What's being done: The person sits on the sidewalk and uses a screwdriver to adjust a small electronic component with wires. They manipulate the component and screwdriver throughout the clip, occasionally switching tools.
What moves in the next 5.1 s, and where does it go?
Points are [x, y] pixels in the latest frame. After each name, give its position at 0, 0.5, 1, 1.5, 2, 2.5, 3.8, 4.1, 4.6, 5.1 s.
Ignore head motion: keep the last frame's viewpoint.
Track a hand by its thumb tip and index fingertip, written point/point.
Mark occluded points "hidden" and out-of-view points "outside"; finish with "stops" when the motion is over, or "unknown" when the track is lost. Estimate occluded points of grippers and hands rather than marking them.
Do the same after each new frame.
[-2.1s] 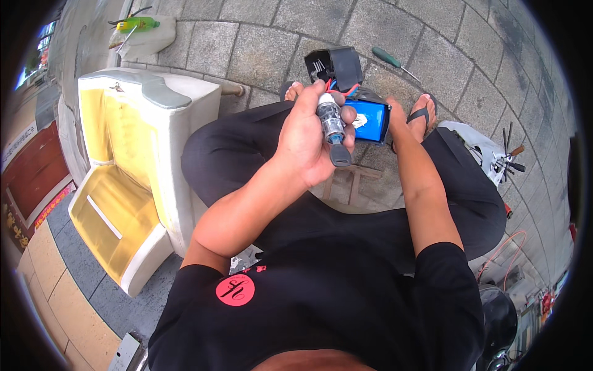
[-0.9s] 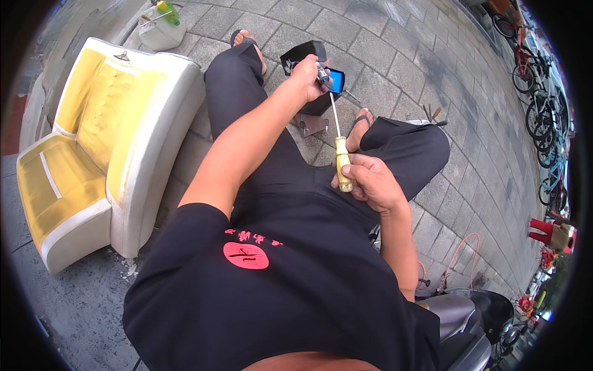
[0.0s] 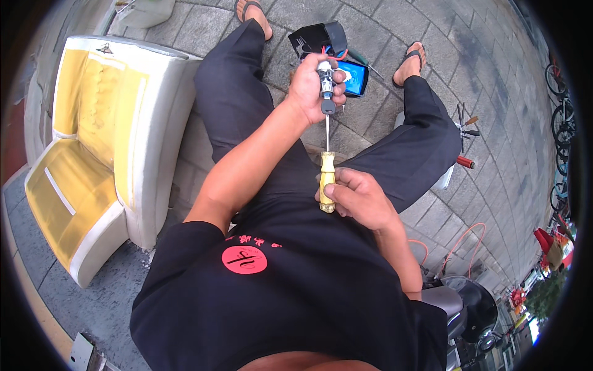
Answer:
silver lock cylinder with wires: [326, 81] [323, 88] [325, 87] [327, 88] [327, 88] [328, 88] [333, 89] stops
left hand: [325, 54]/[335, 64] [321, 61]/[331, 72] [321, 59]/[332, 70] [322, 60]/[334, 71] [324, 60]/[335, 73] [324, 60]/[334, 72] [330, 61]/[337, 73] [329, 62]/[338, 75] stops
right hand: [326, 189]/[322, 193] [326, 193]/[319, 195] [320, 135]/[341, 135] [319, 118]/[339, 123] [322, 117]/[342, 119] [324, 113]/[342, 120] [327, 112]/[341, 123] stops

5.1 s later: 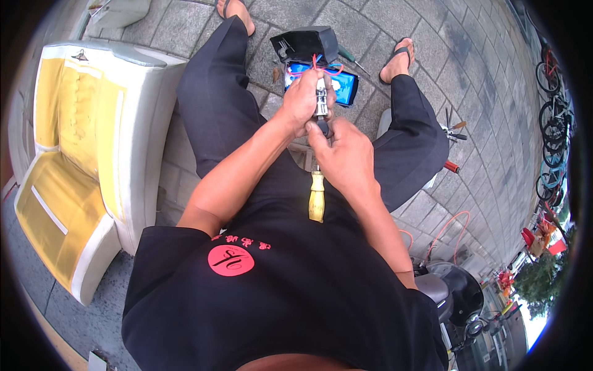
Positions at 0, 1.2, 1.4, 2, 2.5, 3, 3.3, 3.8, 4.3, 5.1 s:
silver lock cylinder with wires: [322, 99] [312, 100] [312, 100] [309, 101] [314, 100] [317, 101] [318, 101] [319, 95] [323, 94] [324, 94]
key with black head: [322, 126] [314, 126] [315, 127] [309, 125] [316, 130] [319, 128] [319, 129] [322, 125] [325, 123] [328, 123]
right hand: [314, 128]/[329, 137] [304, 130]/[324, 132] [304, 132]/[323, 135] [301, 132]/[320, 137] [305, 135]/[324, 142] [308, 132]/[325, 141] [308, 133]/[325, 141] [313, 141]/[326, 156] [315, 148]/[324, 163] [315, 147]/[322, 165]

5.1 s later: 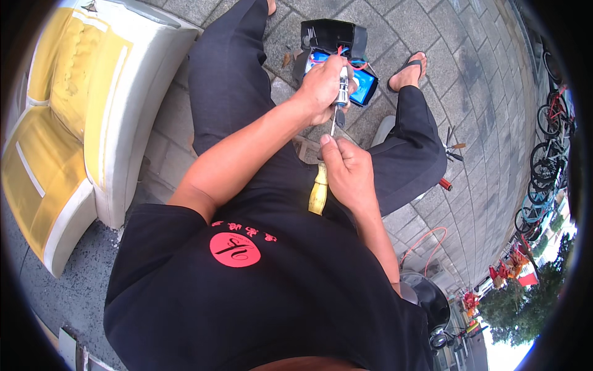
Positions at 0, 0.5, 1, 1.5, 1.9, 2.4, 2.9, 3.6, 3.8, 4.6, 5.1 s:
right hand: [324, 140]/[327, 159] [325, 140]/[326, 159] [325, 142]/[328, 160] [332, 125]/[344, 136] [328, 118]/[332, 130] [330, 119]/[340, 135] [331, 120]/[341, 133] [329, 120]/[344, 134] [328, 119]/[340, 134] [329, 121]/[343, 135] [328, 124]/[341, 136]

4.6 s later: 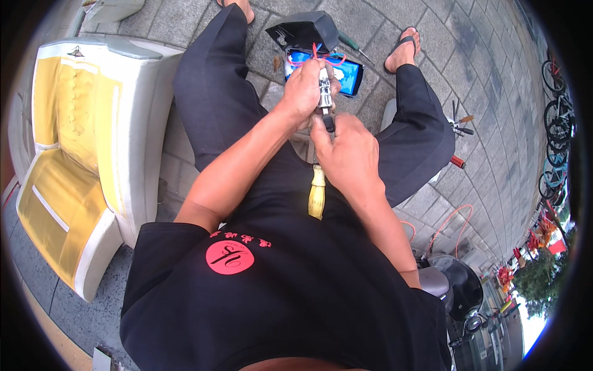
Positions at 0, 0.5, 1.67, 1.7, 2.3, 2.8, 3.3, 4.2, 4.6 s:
key with black head: [328, 122] [327, 122] [327, 117] [328, 119] [332, 134] [331, 129] [328, 118] stops
right hand: [318, 120]/[337, 131] [317, 124]/[335, 133] [314, 120]/[334, 131] [315, 124]/[334, 134] [336, 131]/[329, 136] [337, 122]/[335, 131] [325, 121]/[333, 124] [323, 121]/[340, 133] [319, 121]/[335, 129]

